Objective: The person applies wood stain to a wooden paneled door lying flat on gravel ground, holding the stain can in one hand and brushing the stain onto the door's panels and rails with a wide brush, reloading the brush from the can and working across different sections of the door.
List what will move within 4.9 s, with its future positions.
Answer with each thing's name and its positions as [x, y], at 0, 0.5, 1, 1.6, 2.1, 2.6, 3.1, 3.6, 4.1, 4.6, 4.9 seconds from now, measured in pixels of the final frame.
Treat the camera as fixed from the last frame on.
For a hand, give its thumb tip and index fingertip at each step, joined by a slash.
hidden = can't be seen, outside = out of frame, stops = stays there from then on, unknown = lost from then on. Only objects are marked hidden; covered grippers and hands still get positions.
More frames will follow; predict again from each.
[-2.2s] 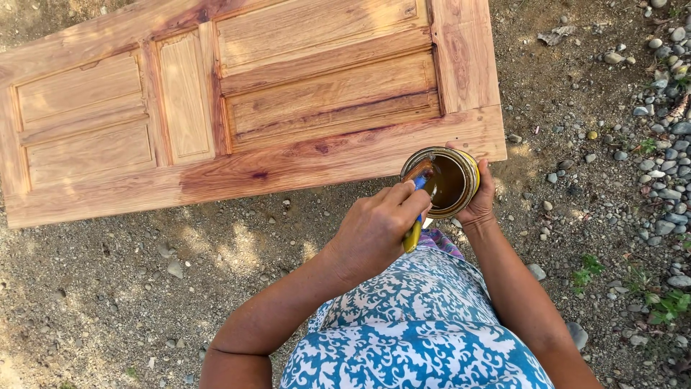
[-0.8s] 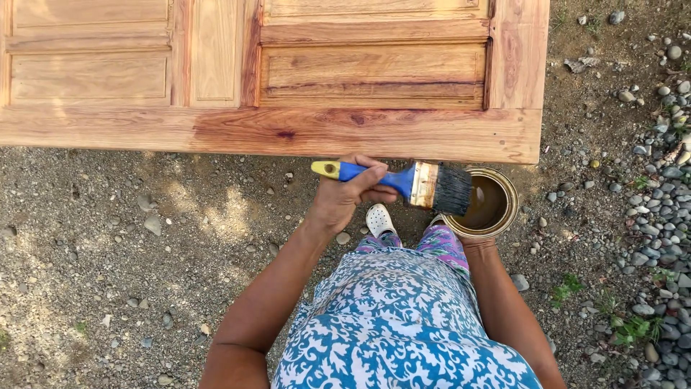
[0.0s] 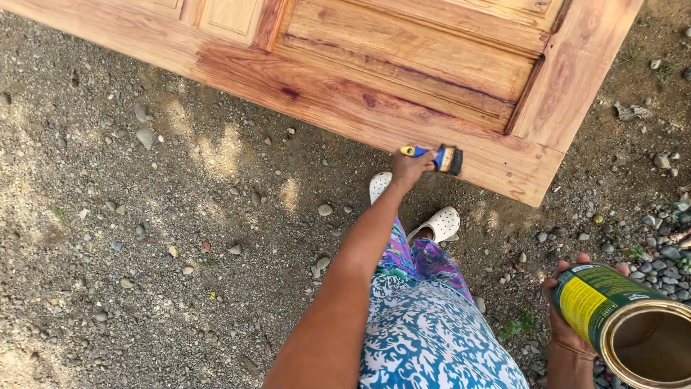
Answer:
paintbrush with blue and yellow handle: [434, 157] [299, 105] [380, 126] [445, 138] [262, 56] [356, 106] [540, 180] [404, 122] [516, 203] [358, 157] [408, 200]
green and yellow can of wood stain: [623, 322] [571, 301] [558, 277] [554, 279] [565, 285] [629, 297] outside outside outside outside [656, 319]
left hand: [434, 153]/[430, 148] [305, 107]/[305, 104] [380, 128]/[379, 129] [447, 144]/[447, 142] [271, 55]/[273, 60] [363, 109]/[364, 110] [539, 187]/[537, 183] [404, 119]/[410, 119] [523, 208]/[522, 205] [364, 163]/[365, 161] [407, 214]/[410, 207]
right hand: [625, 298]/[617, 273] [569, 280]/[563, 259] [567, 266]/[562, 242] [567, 269]/[564, 246] [577, 272]/[573, 251] [644, 273]/[637, 253] outside outside outside outside [660, 290]/[652, 274]

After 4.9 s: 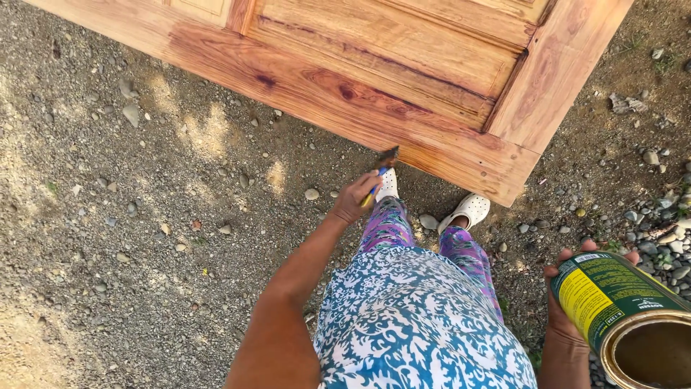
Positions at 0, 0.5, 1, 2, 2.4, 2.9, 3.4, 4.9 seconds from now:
paintbrush with blue and yellow handle: [381, 173] [418, 188] [481, 173] [431, 117] [433, 105] [424, 119] [496, 167] [453, 164]
green and yellow can of wood stain: [623, 316] [593, 319] [653, 336] outside outside outside outside outside
left hand: [379, 187]/[381, 180] [412, 201]/[418, 195] [472, 195]/[485, 183] [428, 123]/[431, 118] [439, 119]/[446, 105] [422, 122]/[421, 121] [499, 175]/[496, 169] [453, 172]/[450, 170]
right hand: [632, 285]/[626, 267] [608, 294]/[603, 271] [666, 307]/[664, 285] outside outside outside outside outside

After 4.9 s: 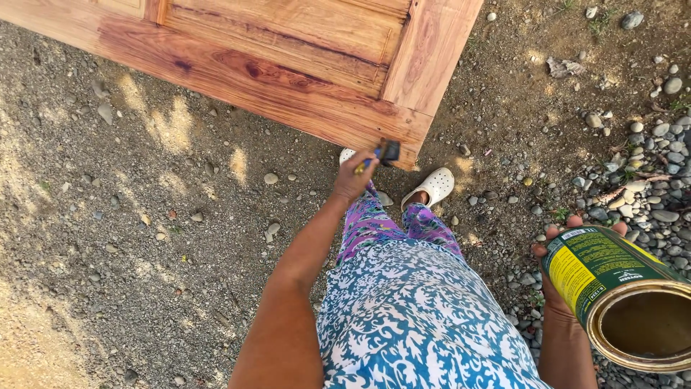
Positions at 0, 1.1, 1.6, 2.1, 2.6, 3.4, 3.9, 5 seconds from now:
paintbrush with blue and yellow handle: [378, 156] [371, 111] [417, 121] [405, 132] [368, 112] [410, 148] [406, 156] [434, 157]
green and yellow can of wood stain: [613, 290] [620, 300] [625, 298] [627, 303] [628, 305] [621, 299] [615, 307] [593, 322]
left hand: [379, 163]/[377, 162] [373, 113]/[372, 112] [417, 123]/[414, 122] [412, 148]/[413, 142] [372, 114]/[370, 114] [408, 146]/[406, 145] [403, 164]/[401, 162] [441, 170]/[446, 150]
right hand: [625, 242]/[616, 228] [628, 253]/[625, 240] [630, 259]/[625, 244] [633, 268]/[626, 247] [634, 256]/[628, 245] [625, 263]/[622, 243] [619, 268]/[622, 247] [604, 293]/[605, 270]

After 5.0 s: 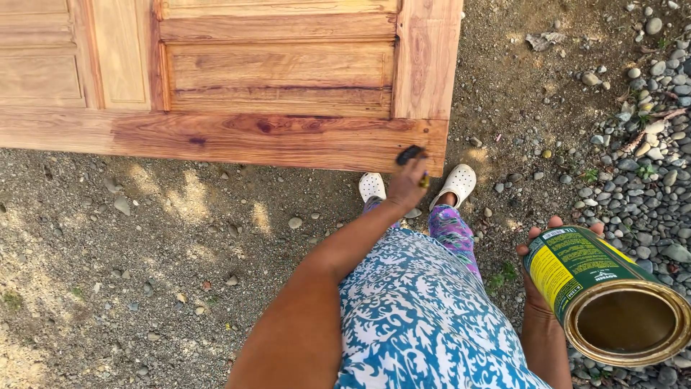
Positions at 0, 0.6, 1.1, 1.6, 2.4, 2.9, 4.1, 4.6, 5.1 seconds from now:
paintbrush with blue and yellow handle: [416, 163] [249, 159] [278, 224] [244, 269] [315, 198] [163, 165] [207, 134] [132, 134] [266, 145]
green and yellow can of wood stain: [597, 289] [577, 293] [541, 274] [512, 326] outside [353, 343] [313, 298] [335, 296] [334, 294]
left hand: [425, 174]/[425, 154] [254, 160]/[254, 160] [284, 219]/[281, 220] [235, 258]/[240, 261] [320, 200]/[320, 200] [165, 165]/[162, 162] [225, 150]/[209, 123] [131, 134]/[132, 130] [266, 154]/[263, 136]
right hand: [600, 258]/[595, 236] [591, 275]/[578, 247] [569, 248]/[555, 240] [573, 237]/[549, 228] outside/[480, 388] [358, 333]/[370, 315] [308, 298]/[328, 269] [335, 297]/[349, 268] [336, 294]/[346, 266]

